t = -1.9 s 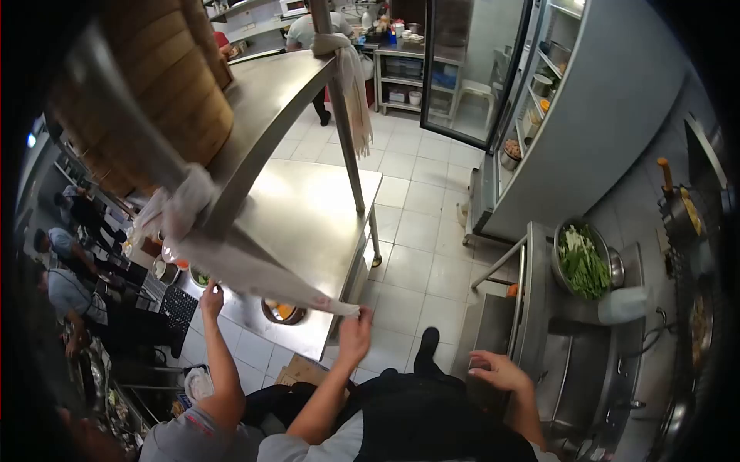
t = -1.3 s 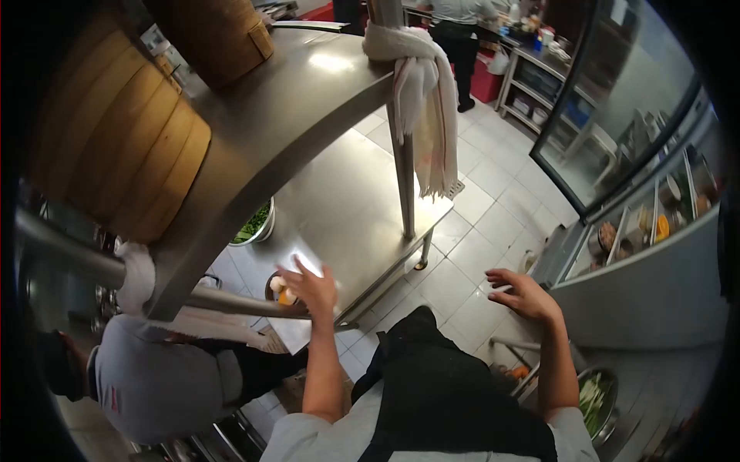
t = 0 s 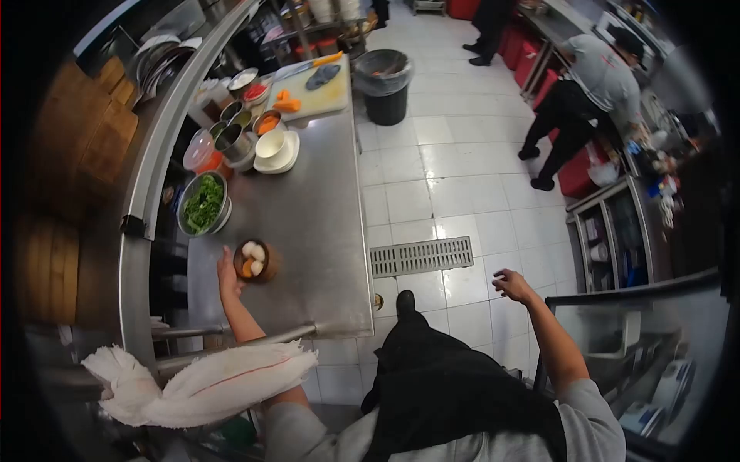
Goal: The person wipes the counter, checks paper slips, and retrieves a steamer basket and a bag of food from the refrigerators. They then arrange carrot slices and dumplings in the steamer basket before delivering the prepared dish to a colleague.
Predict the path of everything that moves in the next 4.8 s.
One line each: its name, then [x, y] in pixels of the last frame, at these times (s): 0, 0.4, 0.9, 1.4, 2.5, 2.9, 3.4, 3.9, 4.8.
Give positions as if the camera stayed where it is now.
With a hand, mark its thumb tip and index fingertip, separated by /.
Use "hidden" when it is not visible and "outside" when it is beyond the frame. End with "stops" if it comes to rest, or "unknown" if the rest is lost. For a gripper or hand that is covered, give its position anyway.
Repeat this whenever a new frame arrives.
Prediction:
bamboo steamer basket with dumplings: [254, 261] [260, 252] [260, 252] [260, 252] [260, 252] [256, 255] [289, 249] [460, 171] [619, 261]
round white plate: hidden hidden hidden hidden [472, 204] [483, 211] [430, 217] [436, 196] [609, 264]
left hand: [230, 245]/[229, 255] [303, 367]/[297, 365] [344, 280]/[328, 283] [345, 268]/[328, 272] [315, 280]/[304, 283] [244, 268]/[241, 273] [272, 254]/[273, 255] [447, 157]/[442, 155] [469, 156]/[462, 158]
right hand: [494, 282]/[494, 277] [466, 265]/[466, 266] [373, 257]/[376, 255] [338, 285]/[337, 281] [480, 175]/[479, 175] [496, 181]/[494, 182] [442, 180]/[440, 181] [469, 157]/[464, 159] [630, 269]/[629, 270]

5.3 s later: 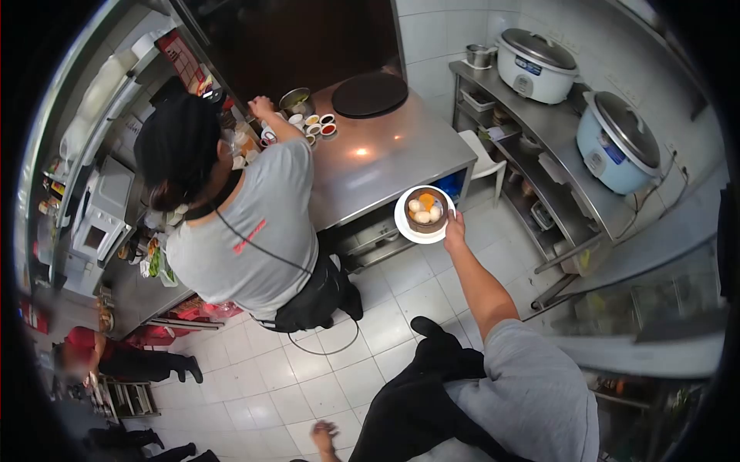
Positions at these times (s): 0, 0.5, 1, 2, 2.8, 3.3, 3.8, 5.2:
bamboo steamer basket with dumplings: [425, 209] [413, 189] [401, 183] [384, 159] hidden hidden hidden hidden
round white plate: [424, 215] [412, 196] [402, 188] [385, 164] hidden hidden hidden hidden
left hand: [320, 418]/[325, 418] [375, 417]/[373, 419] [381, 397]/[379, 400] [392, 416]/[393, 417] outside unknown
right hand: [450, 207]/[448, 205] [434, 183]/[432, 183] [433, 172]/[417, 177] [428, 306]/[435, 303] outside unknown

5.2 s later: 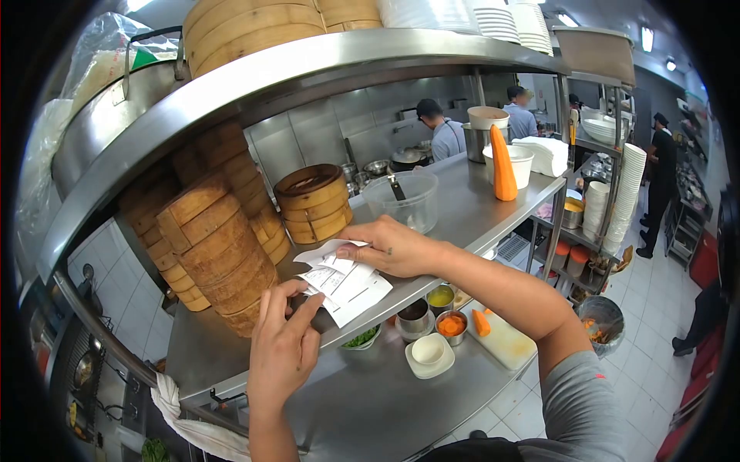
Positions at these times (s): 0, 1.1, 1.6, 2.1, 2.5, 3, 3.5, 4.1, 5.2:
gray wiping cloth: [522, 319] [522, 319] [522, 319] [519, 320] [486, 370] stops
orange-handled knife: [554, 304] [554, 304] [554, 304] [554, 304] [554, 304] [546, 271] [555, 277] [543, 309] [540, 316]
large carrot piece: [481, 323] [481, 323] [481, 323] [481, 323] [481, 323] [490, 324] [508, 326] stops
left hand: [303, 325]/[318, 298] [303, 327]/[316, 287] [313, 318]/[306, 280] [459, 353]/[448, 334] [492, 325]/[482, 318] [491, 330]/[483, 320] [504, 332]/[504, 318] stops
right hand: [342, 252]/[339, 244] [353, 289]/[336, 261] [487, 270]/[489, 253] [526, 322]/[525, 316] [495, 367]/[490, 358] [550, 305]/[547, 292] [560, 308]/[560, 301] [560, 339]/[558, 331] [555, 348]/[554, 341]

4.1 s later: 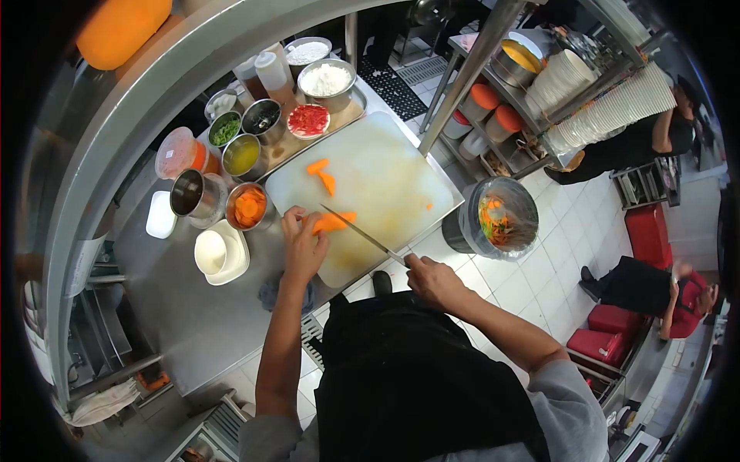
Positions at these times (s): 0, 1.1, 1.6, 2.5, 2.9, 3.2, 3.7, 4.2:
orange-handled knife: [372, 240] [367, 249] [363, 245] [363, 247] [359, 243] [333, 224] [386, 180] [398, 150]
large carrot piece: [332, 222] [336, 223] [335, 222] [334, 224] [334, 223] [332, 225] [324, 229] [308, 190]
left hand: [321, 231]/[319, 213] [326, 231]/[323, 216] [327, 230]/[323, 215] [327, 230]/[322, 218] [326, 231]/[321, 217] [325, 231]/[321, 217] [328, 235]/[321, 218] [313, 194]/[303, 180]
right hand: [410, 275]/[412, 258] [401, 284]/[401, 271] [402, 280]/[402, 269] [403, 280]/[403, 271] [399, 278]/[400, 267] [370, 258]/[370, 246] [406, 220]/[410, 208] [405, 183]/[409, 167]

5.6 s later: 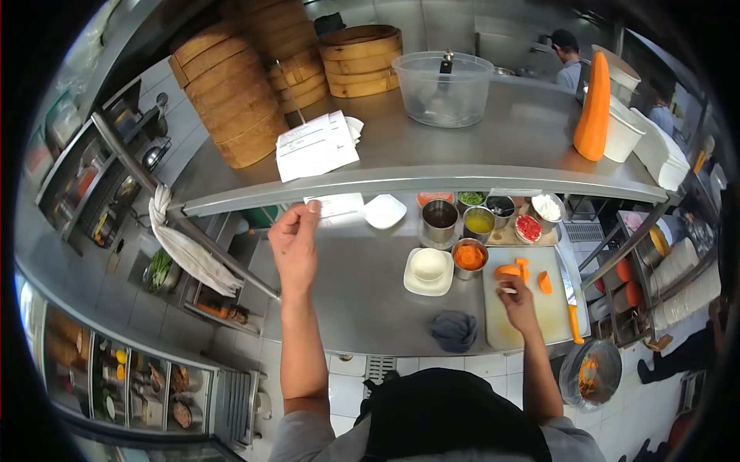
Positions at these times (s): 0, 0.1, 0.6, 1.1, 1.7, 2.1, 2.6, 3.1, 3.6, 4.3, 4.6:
white paper slip: [335, 209] [337, 214] [336, 209] [324, 210] [312, 209] [312, 209] [321, 206] [322, 201] [322, 201] [322, 201] hidden
white paper slip: hidden hidden [499, 206] [359, 205] hidden hidden hidden hidden hidden hidden hidden
small bamboo steamer basket: [208, 53] [208, 53] [208, 53] [208, 53] [206, 55] [129, 178] [315, 313] [328, 307] stops
perforated translucent steamer liner: hidden hidden hidden hidden hidden hidden hidden hidden hidden [477, 52] [552, 280]
left hand: [312, 203]/[320, 209] [311, 197]/[322, 208] [309, 208]/[324, 211] [302, 218]/[315, 206] [207, 48]/[196, 42] [122, 213]/[119, 192] [316, 333]/[301, 316] [333, 327]/[318, 312] [336, 324]/[320, 310] [338, 326]/[321, 312] [332, 323]/[321, 302]
right hand: [499, 292]/[502, 276] [479, 295]/[481, 276] [513, 192]/[517, 195] [360, 197]/[375, 189] [327, 246]/[336, 223] [360, 250]/[383, 235] [344, 193]/[353, 199] [460, 50]/[462, 41] [465, 100]/[454, 74] [477, 41]/[483, 36] [466, 202]/[461, 199]

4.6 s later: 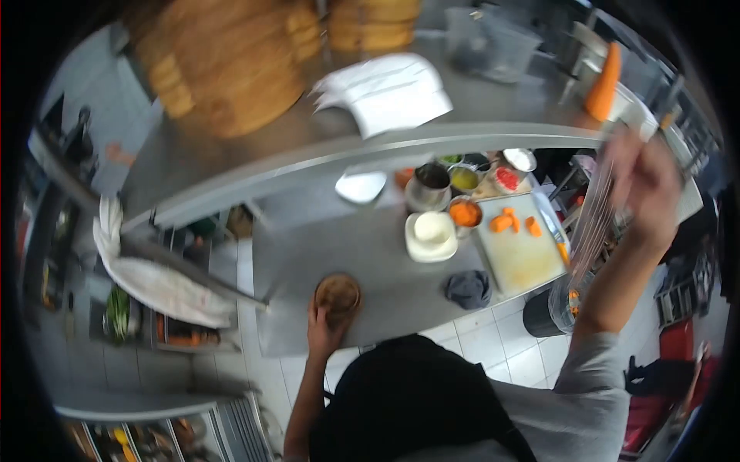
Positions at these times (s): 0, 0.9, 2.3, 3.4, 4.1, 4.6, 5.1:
small bamboo steamer basket: [336, 297] [344, 290] [361, 270] stops
perforated translucent steamer liner: [593, 219] [357, 276] [357, 276] [357, 276] [357, 276] [357, 276] hidden
round carrot slice: hidden hidden [452, 217] [360, 278] [359, 278] [359, 278] hidden
left hand: [346, 318]/[328, 298] [351, 315]/[336, 296] [354, 263]/[348, 257] [354, 278]/[352, 274] [343, 298]/[341, 297] [335, 325]/[333, 319] [333, 445]/[335, 447]
right hand: [624, 164]/[606, 160] [441, 233]/[435, 228] [455, 216]/[454, 212] [405, 233]/[399, 228] [468, 204]/[465, 204] [376, 260]/[376, 255] [364, 268]/[364, 266]

